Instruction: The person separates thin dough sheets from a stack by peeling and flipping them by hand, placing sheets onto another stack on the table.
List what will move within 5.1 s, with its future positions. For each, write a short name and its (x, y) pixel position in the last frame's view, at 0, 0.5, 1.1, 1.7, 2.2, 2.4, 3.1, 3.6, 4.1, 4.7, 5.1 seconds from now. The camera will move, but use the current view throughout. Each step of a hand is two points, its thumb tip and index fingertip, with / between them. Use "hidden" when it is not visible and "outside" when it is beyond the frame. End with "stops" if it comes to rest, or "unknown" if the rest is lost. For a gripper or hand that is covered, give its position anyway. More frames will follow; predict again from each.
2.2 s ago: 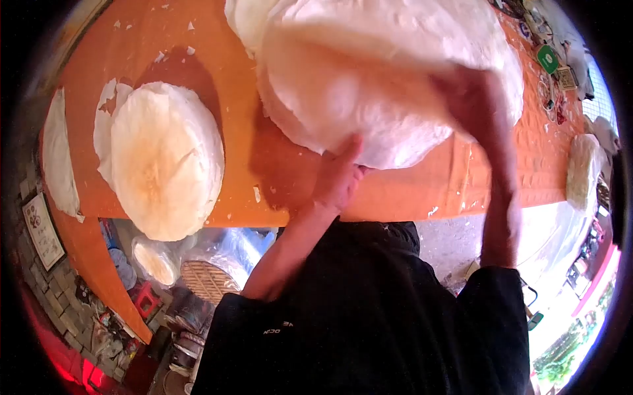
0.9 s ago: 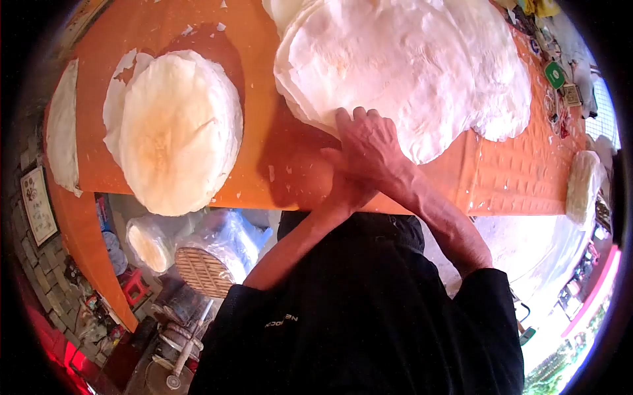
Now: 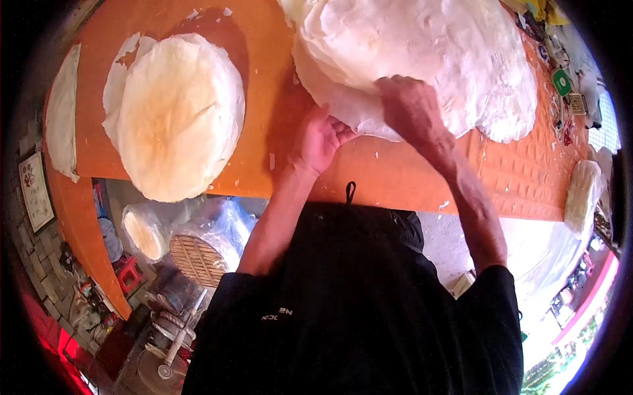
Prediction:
bunch of thin round dough sheets: (391, 49) (383, 58) (383, 61) (519, 53) (353, 48) (349, 91) (325, 116) (368, 155) (505, 82) (340, 91) (341, 91)
left hand: (324, 104)/(343, 101) (339, 99)/(347, 92) (358, 120)/(367, 113) (344, 120)/(348, 111) (273, 179)/(260, 170) (286, 178)/(280, 167) (266, 175)/(293, 153) (280, 145)/(275, 133) (282, 141)/(276, 130) (315, 169)/(319, 155) (334, 173)/(336, 156)
right hand: (389, 100)/(384, 94) (349, 114)/(369, 88) (341, 125)/(343, 105) (463, 67)/(441, 38) (415, 100)/(397, 83) (358, 167)/(344, 158) (298, 202)/(308, 167) (431, 131)/(435, 109) (481, 70)/(468, 53) (335, 171)/(328, 152) (271, 171)/(318, 144)

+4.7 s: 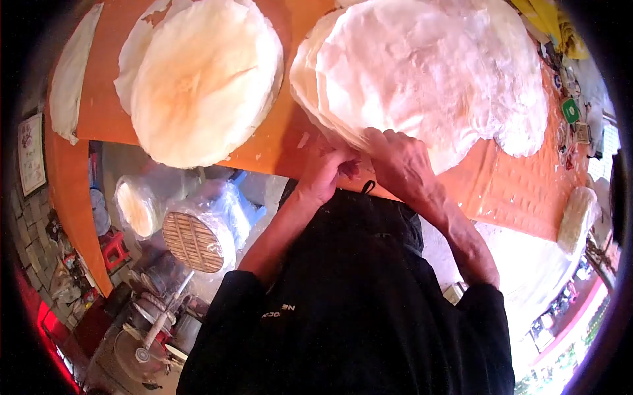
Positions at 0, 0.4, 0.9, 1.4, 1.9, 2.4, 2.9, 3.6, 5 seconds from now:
bunch of thin round dough sheets: (391, 79) (394, 78) (404, 86) (398, 86) (393, 90) (395, 90) (386, 93) (201, 51) (202, 77)
left hand: (353, 150)/(356, 137) (372, 156)/(374, 141) (323, 120)/(336, 112) (316, 96)/(309, 81) (312, 97)/(306, 83) (326, 126)/(314, 103) (326, 123)/(311, 109) (122, 117)/(120, 99) (143, 135)/(147, 129)
right hand: (375, 154)/(371, 134) (318, 141)/(364, 123) (445, 107)/(449, 87) (472, 97)/(467, 89) (469, 103)/(467, 96) (476, 87)/(462, 87) (458, 82)/(454, 81) outside (404, 15)/(416, 12)

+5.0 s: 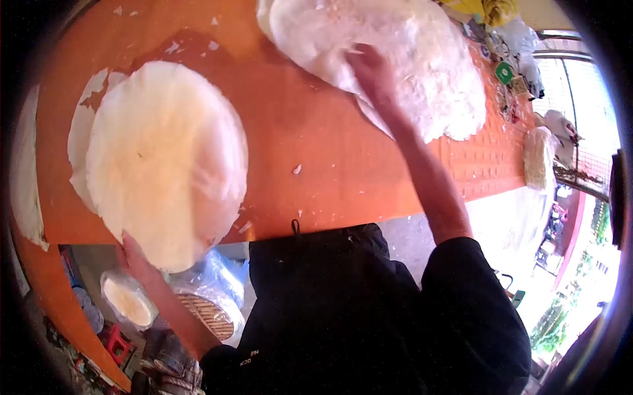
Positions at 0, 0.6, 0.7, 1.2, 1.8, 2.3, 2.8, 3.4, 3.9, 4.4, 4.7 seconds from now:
bunch of thin round dough sheets: (341, 35) (364, 29) (388, 32) (386, 52) (419, 84) (433, 79) (428, 79) (415, 74) (420, 73) (442, 93) (422, 87)
left hand: (124, 237)/(124, 229) (294, 183)/(286, 175) (326, 174)/(319, 167) (368, 146)/(364, 144) (365, 102)/(381, 95) (406, 92)/(411, 91) (400, 95)/(400, 90) (394, 112)/(395, 101) (406, 115)/(408, 116) (399, 120)/(399, 118) (391, 117)/(402, 120)
right hand: (348, 55)/(356, 46) (429, 29)/(422, 30) (451, 29)/(442, 30) (444, 54)/(445, 57) (469, 92)/(469, 85) (433, 115)/(432, 101) (427, 115)/(428, 98) (424, 125)/(427, 117) (428, 118)/(433, 102) (508, 99)/(502, 92) (423, 141)/(423, 136)

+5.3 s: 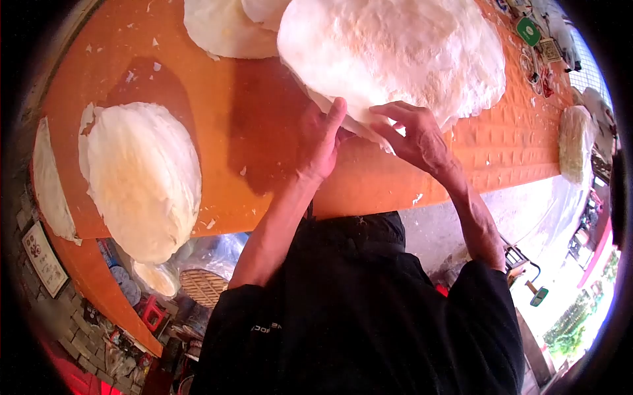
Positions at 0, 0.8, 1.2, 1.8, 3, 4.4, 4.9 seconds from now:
bunch of thin round dough sheets: (374, 59) (374, 63) (375, 75) (367, 73) (491, 37) outside outside
left hand: (342, 99)/(346, 90) (338, 107)/(325, 90) (328, 119)/(319, 101) (314, 117)/(324, 101) (334, 81)/(346, 79) (359, 45)/(362, 40) (306, 42)/(310, 38)
right hand: (379, 127)/(378, 112) (366, 123)/(365, 101) (493, 51)/(492, 43) (365, 131)/(367, 118) (525, 6)/(521, 1) (458, 19)/(453, 13) (385, 25)/(374, 15)

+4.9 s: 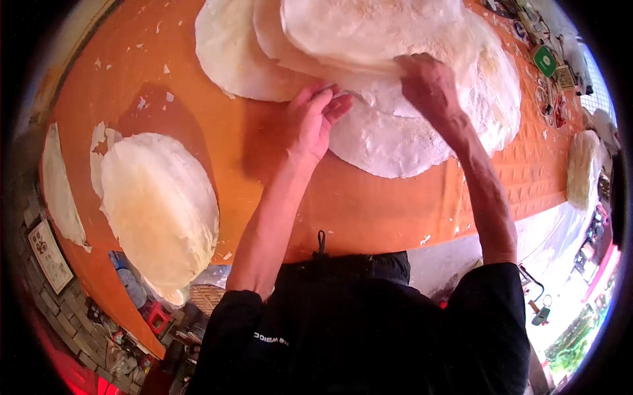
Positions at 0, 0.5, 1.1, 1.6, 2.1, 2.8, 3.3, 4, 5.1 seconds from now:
bunch of thin round dough sheets: (374, 28) (351, 24) (375, 34) (393, 44) (394, 52) (394, 42) (381, 79) (382, 85) (378, 126)
left hand: (327, 91)/(330, 84) (310, 74)/(332, 75) (328, 98)/(342, 101) (363, 100)/(368, 99) (374, 96)/(375, 98) (371, 76)/(376, 70) (358, 126)/(364, 104) (358, 145)/(359, 119) (336, 202)/(343, 176)
right hand: (408, 72)/(397, 59) (347, 62)/(347, 56) outside (427, 82)/(419, 69) (421, 97)/(420, 78) (421, 91)/(419, 82) (389, 150)/(398, 126) (389, 136)/(393, 128) (345, 214)/(359, 185)

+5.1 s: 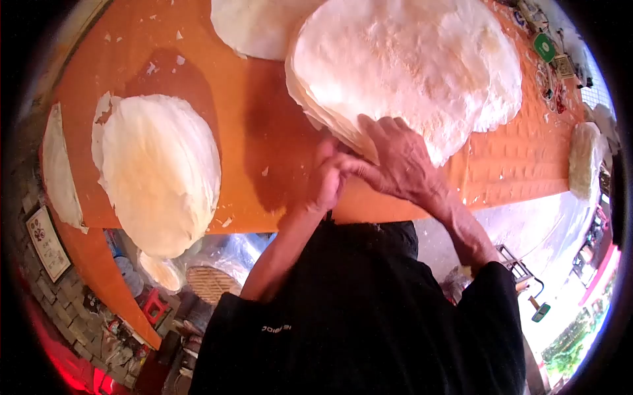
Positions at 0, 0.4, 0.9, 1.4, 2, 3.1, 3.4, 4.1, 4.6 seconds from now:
bunch of thin round dough sheets: (388, 74) (385, 75) (334, 113) (330, 113) (330, 112) (324, 123) (321, 132) (152, 195) (167, 175)
left hand: (346, 150)/(353, 126) (307, 129)/(333, 112) (204, 154)/(222, 126) (254, 148)/(246, 138) (245, 170)/(256, 149) (250, 158)/(244, 144) (262, 180)/(253, 164) (117, 239)/(113, 223) (121, 239)/(123, 230)
right hand: (356, 159)/(370, 131) (350, 160)/(356, 148) (477, 98)/(441, 61) (414, 80)/(409, 75) (418, 123)/(418, 110) (406, 83)/(398, 80) (418, 93)/(407, 94) (162, 27)/(169, 21) (131, 168)/(128, 151)

